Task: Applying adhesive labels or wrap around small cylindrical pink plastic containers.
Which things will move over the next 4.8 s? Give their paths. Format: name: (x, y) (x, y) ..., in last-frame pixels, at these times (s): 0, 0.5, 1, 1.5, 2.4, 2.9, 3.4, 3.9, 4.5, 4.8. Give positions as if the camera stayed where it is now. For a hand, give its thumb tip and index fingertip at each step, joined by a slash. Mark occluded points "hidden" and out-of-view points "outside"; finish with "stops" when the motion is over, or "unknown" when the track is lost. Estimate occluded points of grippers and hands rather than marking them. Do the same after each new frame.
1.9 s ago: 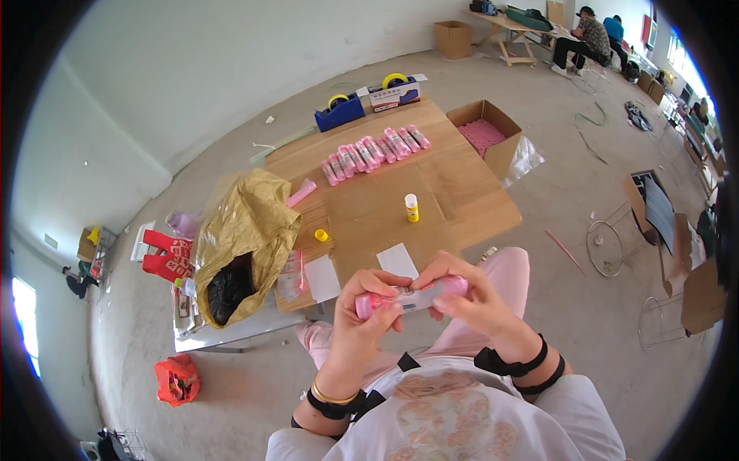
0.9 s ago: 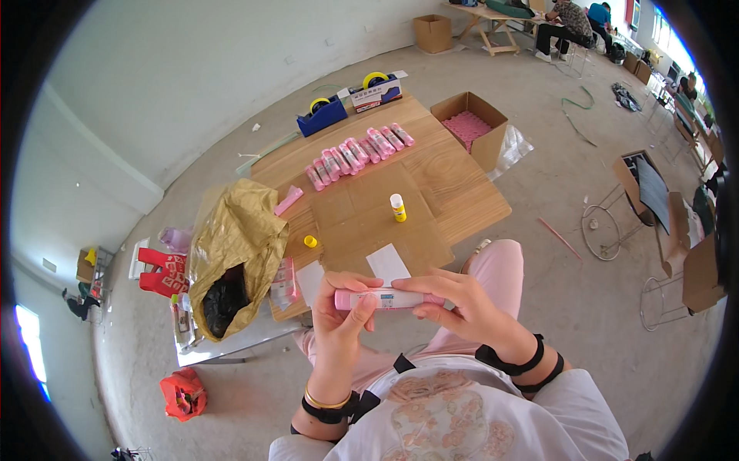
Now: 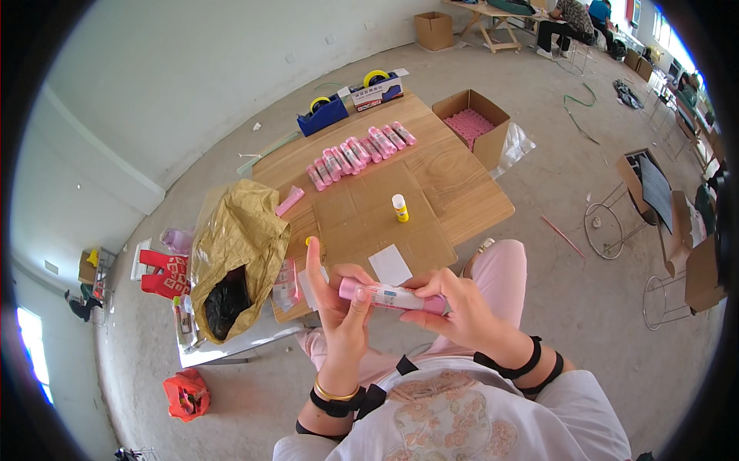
pink roll with printed label: (393, 297) (392, 287) (363, 265) (386, 278) (360, 281) (360, 274) (365, 271) (373, 273) (376, 273) (359, 271)
left hand: (368, 285)/(313, 243) (376, 276)/(318, 243) (344, 263)/(368, 256) (368, 270)/(401, 284) (349, 274)/(383, 281) (344, 267)/(381, 273) (350, 264)/(387, 270) (354, 266)/(390, 265) (355, 263)/(393, 268) (339, 264)/(383, 265)
right hand: (408, 319)/(427, 293) (404, 306)/(405, 279) (389, 291)/(391, 274) (379, 277)/(388, 234) (421, 253)/(406, 252) (404, 266)/(401, 267) (402, 268)/(414, 275) (379, 276)/(392, 231) (402, 263)/(416, 214) (423, 217)/(425, 204)

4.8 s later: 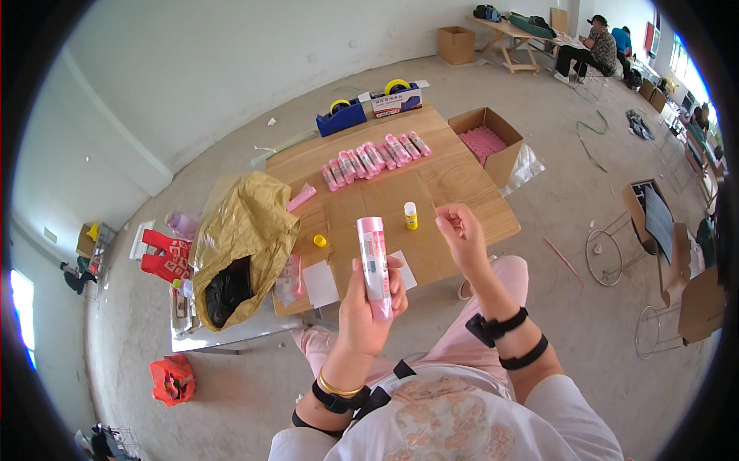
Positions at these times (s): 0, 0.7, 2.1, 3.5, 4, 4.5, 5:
pink roll with printed label: (374, 269) (350, 269) (365, 267) (371, 272) (362, 257) (371, 269) (379, 279)
yellow and white glue stick: (411, 216) (415, 211) (439, 328) (466, 247) (424, 305) (446, 240) (416, 211)
left hand: (355, 260)/(398, 265) (323, 248)/(364, 245) (341, 278)/(388, 258) (348, 267)/(393, 249) (343, 258)/(376, 231) (349, 243)/(393, 228) (358, 248)/(389, 242)
right hand: (436, 224)/(439, 212) (409, 227)/(416, 214) (397, 327)/(400, 298) (420, 265)/(433, 229) (383, 319)/(395, 290) (440, 252)/(423, 252) (396, 229)/(398, 203)

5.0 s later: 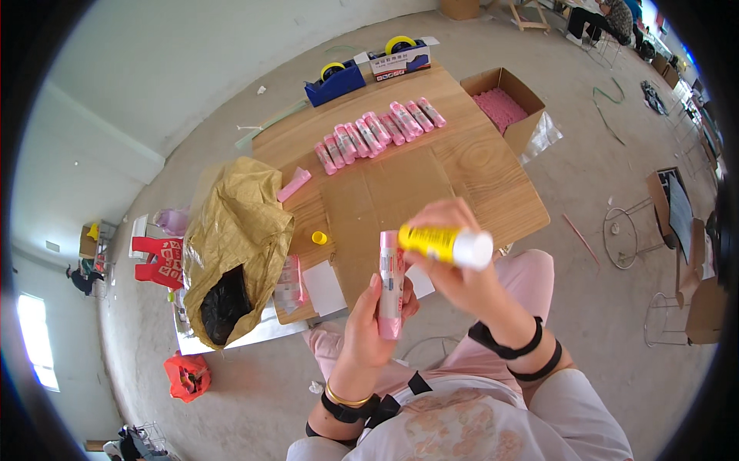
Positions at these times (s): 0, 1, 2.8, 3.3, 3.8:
pink roll with printed label: (390, 285) (398, 272) (419, 112) stops
yellow and white glue stick: (445, 245) (441, 204) stops
plain pink roll: (293, 184) (293, 184) (306, 184) (402, 278) (409, 331)
left hand: (365, 277)/(404, 261) (387, 271)/(401, 251) (302, 194)/(295, 187) (405, 299)/(396, 283) (398, 334)/(391, 317)
right hand: (414, 257)/(418, 227) (433, 260)/(424, 249) (519, 215)/(514, 215) (411, 283)/(410, 269) (427, 327)/(429, 315)

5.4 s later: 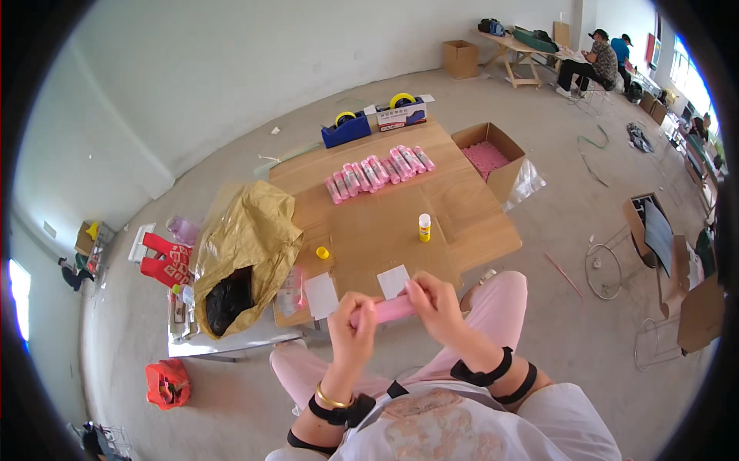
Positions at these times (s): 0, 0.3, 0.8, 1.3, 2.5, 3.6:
plain pink roll: (387, 310) (386, 308) (391, 306) (397, 303) (428, 272) (416, 262)
left hand: (370, 302)/(374, 308) (366, 297)/(377, 307) (375, 297)/(380, 302) (379, 298)/(384, 308) (389, 311)/(391, 315) (381, 288)/(379, 285)
right hand: (411, 282)/(407, 295) (406, 288)/(408, 294) (404, 286)/(406, 296) (411, 286)/(417, 295) (449, 266)/(445, 267) (433, 259)/(426, 262)

